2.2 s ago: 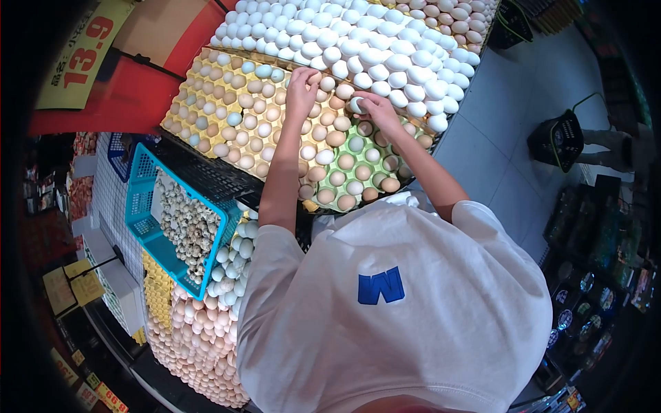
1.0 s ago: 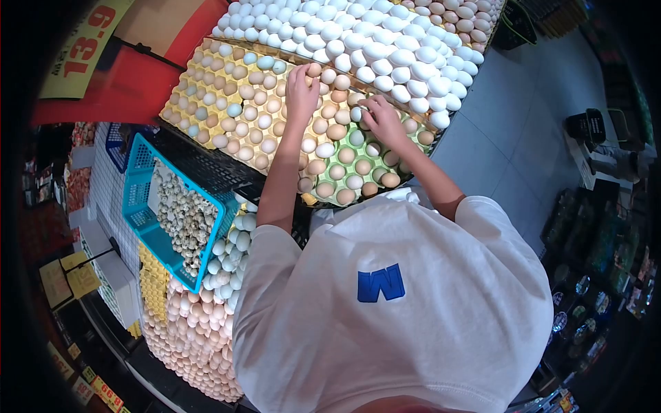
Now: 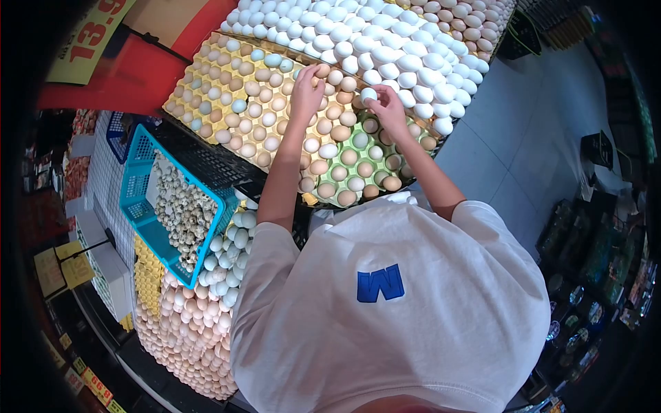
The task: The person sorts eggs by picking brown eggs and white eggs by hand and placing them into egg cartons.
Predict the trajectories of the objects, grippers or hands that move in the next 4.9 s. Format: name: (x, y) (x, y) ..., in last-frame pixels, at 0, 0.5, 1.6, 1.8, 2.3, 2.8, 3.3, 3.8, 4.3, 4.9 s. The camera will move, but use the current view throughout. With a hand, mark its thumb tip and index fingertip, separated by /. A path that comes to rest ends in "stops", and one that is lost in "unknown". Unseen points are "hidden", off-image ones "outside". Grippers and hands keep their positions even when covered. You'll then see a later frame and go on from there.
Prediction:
tan egg: (391, 183) (391, 183) (391, 183) (391, 183) (391, 183) (392, 183) (373, 161) (322, 145) (321, 148) (325, 152)
left hand: (321, 80)/(319, 67) (323, 78)/(321, 66) (348, 87)/(321, 60) (345, 85)/(317, 59) (336, 104)/(332, 96) (390, 190)/(396, 178) (376, 175)/(378, 161) (326, 152)/(319, 138) (324, 148)/(316, 138) (328, 153)/(322, 142)
right hand: (366, 101)/(370, 88) (361, 99)/(360, 85) (360, 95)/(361, 85) (361, 96)/(363, 88) (411, 133)/(411, 125) (409, 174)/(410, 164) (412, 171)/(413, 160) (450, 124)/(454, 124) (427, 157)/(436, 159) (404, 176)/(413, 163)

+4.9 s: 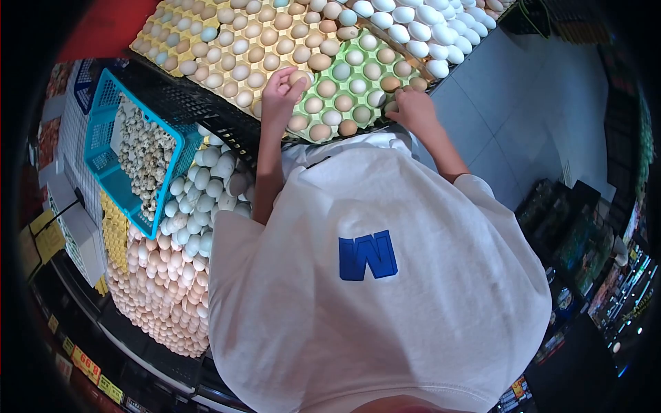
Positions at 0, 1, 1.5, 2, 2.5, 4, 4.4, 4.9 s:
tan egg: (299, 81) (335, 90) (394, 108) (393, 110) (394, 108) (377, 101) (372, 97) (364, 91)
off-white egg: (391, 108) (393, 106) (428, 85) (425, 84) (425, 86) (397, 108) stops
left hand: (303, 80)/(297, 69) (342, 96)/(336, 80) (395, 115)/(395, 103) (393, 116)/(396, 110) (393, 115)/(393, 105) (382, 106)/(373, 96) (377, 100)/(368, 91) (368, 93)/(358, 87)
right hand: (389, 115)/(400, 102) (396, 115)/(387, 97) (429, 89)/(428, 75) (426, 89)/(425, 74) (425, 91)/(425, 75) (400, 113)/(399, 101) (396, 113)/(395, 104) (408, 100)/(406, 94)

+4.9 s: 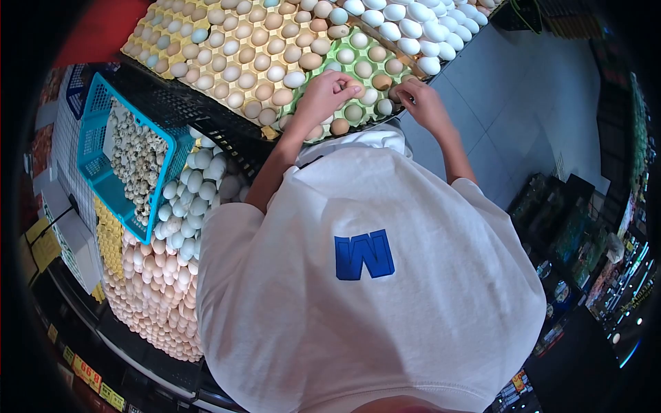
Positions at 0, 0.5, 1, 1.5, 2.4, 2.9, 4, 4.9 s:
tan egg: (355, 89) (332, 68) (278, 12) outside outside outside outside outside
left hand: (360, 91)/(349, 85) (334, 67)/(328, 58) (282, 10)/(277, 6) outside outside (259, 1)/outside outside outside
right hand: (400, 97)/(398, 91) (406, 85)/(411, 86) (397, 80)/(401, 82) stops

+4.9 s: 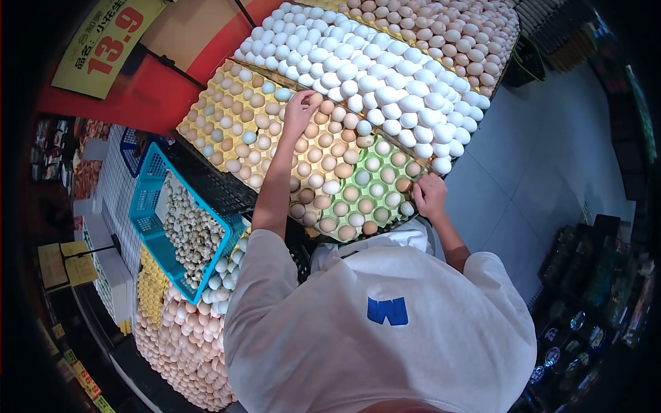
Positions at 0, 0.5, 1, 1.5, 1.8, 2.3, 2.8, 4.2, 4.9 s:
left hand: (317, 104)/(314, 92) (316, 105)/(312, 91) (314, 104)/(314, 92) (310, 106)/(307, 91) (314, 116)/(315, 107) (415, 179)/(416, 169) (446, 124)/(429, 109) (431, 91)/(411, 91) (425, 104)/(412, 92)

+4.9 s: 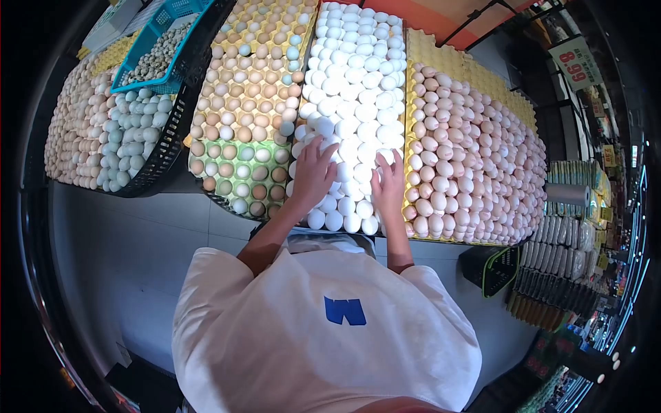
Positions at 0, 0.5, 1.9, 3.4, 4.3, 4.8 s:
white egg: (385, 158) (385, 158) (383, 157) (395, 25) stops
right hand: (375, 173)/(378, 157) (375, 173)/(378, 155) (376, 165)/(393, 151) (388, 27)/(403, 25) stops

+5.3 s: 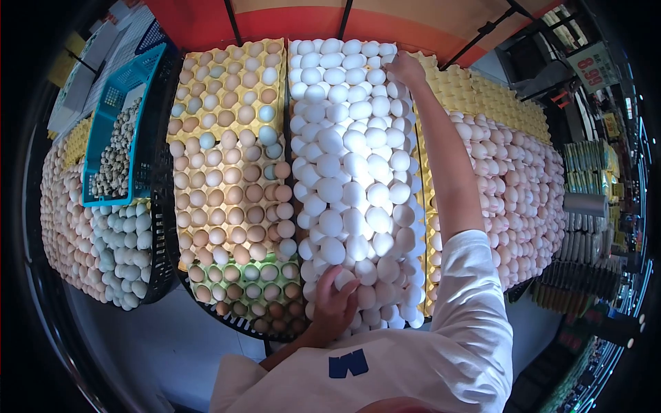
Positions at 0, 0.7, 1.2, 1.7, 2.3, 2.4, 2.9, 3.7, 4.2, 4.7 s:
white egg: (393, 66) (390, 66) (392, 66) (395, 77) (400, 79) (405, 67) (399, 66) (394, 62) (375, 61) (389, 65)
right hand: (385, 65)/(398, 58) (384, 62)/(399, 59) (378, 69)/(397, 56) (383, 89)/(404, 76) (394, 79)/(401, 71) (398, 69)/(402, 62) (395, 67)/(398, 56) (391, 61)/(396, 52) (373, 65)/(366, 56) (401, 105)/(393, 100)

